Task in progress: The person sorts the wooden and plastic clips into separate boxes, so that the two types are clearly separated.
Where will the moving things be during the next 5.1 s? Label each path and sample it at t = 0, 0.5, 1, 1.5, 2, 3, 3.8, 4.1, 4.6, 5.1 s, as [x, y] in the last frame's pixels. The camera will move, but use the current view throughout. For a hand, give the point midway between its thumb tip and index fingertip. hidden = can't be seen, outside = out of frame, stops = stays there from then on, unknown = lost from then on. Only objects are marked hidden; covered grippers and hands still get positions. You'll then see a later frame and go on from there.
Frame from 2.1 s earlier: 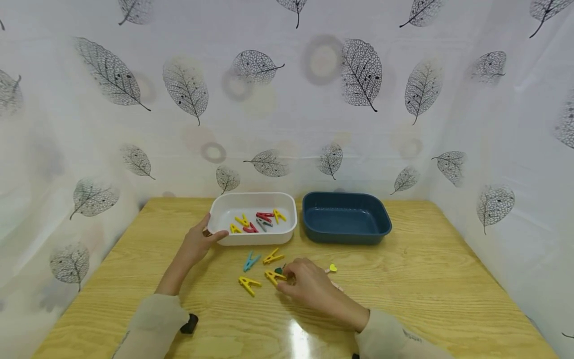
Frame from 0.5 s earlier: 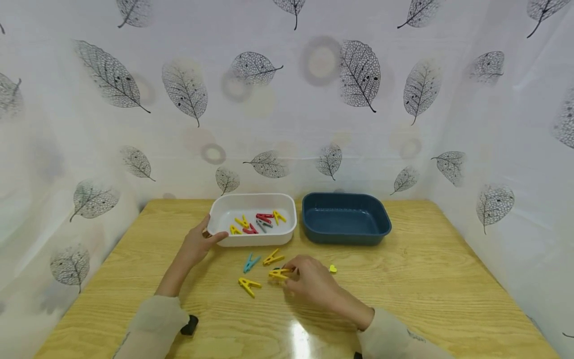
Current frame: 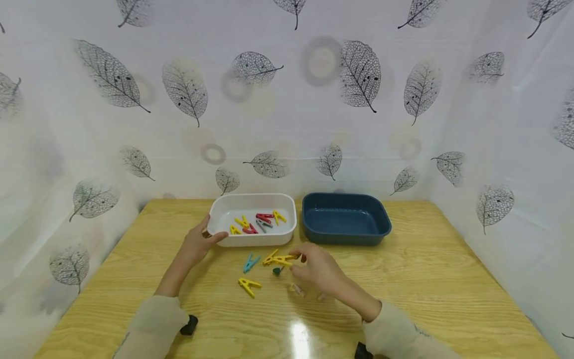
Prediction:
yellow plastic clip: [283, 260] [287, 245] [287, 228] [287, 215] [283, 210] [278, 215] [278, 231] stops
right hand: [290, 263] [293, 249] [293, 230] [291, 218] [287, 211] [283, 209] [281, 213] [281, 217] [280, 229] [276, 243]

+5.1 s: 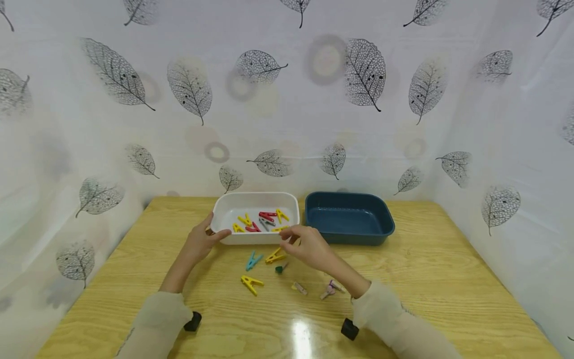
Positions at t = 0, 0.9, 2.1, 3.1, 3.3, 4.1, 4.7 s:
yellow plastic clip: [250, 283] [250, 283] [249, 283] [249, 286] [249, 285] [249, 284] [248, 271]
right hand: [279, 241] [258, 274] [254, 288] [254, 288] [254, 288] [253, 286] [254, 274]

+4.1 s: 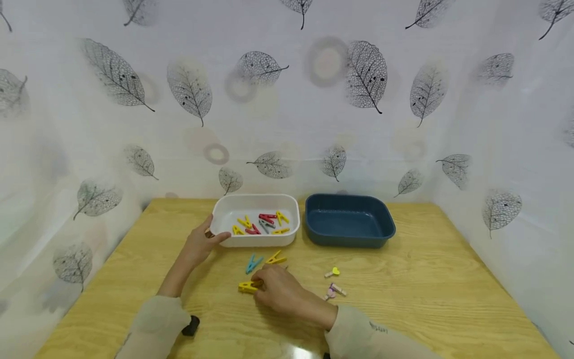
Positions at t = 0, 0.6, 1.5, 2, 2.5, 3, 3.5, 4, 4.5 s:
yellow plastic clip: [248, 287] [248, 274] [255, 220] [260, 204] [257, 199] [256, 197] [249, 196] [248, 213] [248, 213]
right hand: [253, 289] [254, 277] [259, 222] [261, 205] [257, 202] [257, 199] [250, 197] [253, 200] [258, 203]

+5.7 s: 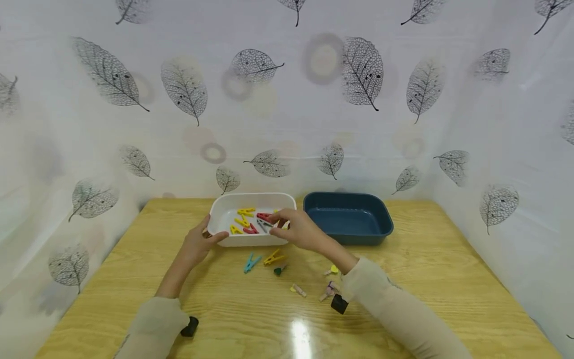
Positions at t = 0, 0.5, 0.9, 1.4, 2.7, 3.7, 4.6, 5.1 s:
yellow plastic clip: [274, 258] [274, 258] [274, 258] [274, 258] [269, 262] [269, 258] [276, 246] [282, 235]
right hand: [267, 227] [273, 238] [278, 246] [279, 254] [270, 260] [269, 259] [275, 249] [281, 241]

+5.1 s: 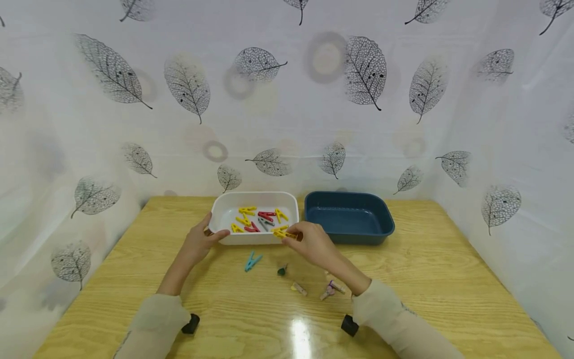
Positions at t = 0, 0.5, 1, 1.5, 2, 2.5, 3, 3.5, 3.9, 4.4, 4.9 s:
yellow plastic clip: [283, 233] [288, 227] [289, 218] [286, 210] [283, 204] [282, 198] [282, 192] [283, 190] [283, 211] stops
right hand: [282, 240] [286, 232] [288, 221] [283, 214] [280, 207] [280, 200] [280, 196] [281, 193] [285, 196] [284, 194] [280, 203]

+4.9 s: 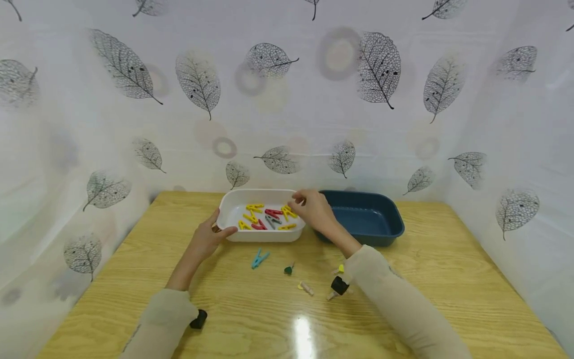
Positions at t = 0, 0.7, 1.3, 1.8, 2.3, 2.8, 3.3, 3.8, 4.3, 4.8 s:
light blue plastic clip: [258, 259] [258, 259] [258, 259] [258, 259] [258, 259] [258, 260] [258, 260] [255, 261] [248, 258] [245, 247]
right hand: [288, 201] [276, 222] [269, 242] [264, 253] [262, 253] [263, 257] [261, 259] [260, 261] [253, 259] [249, 249]

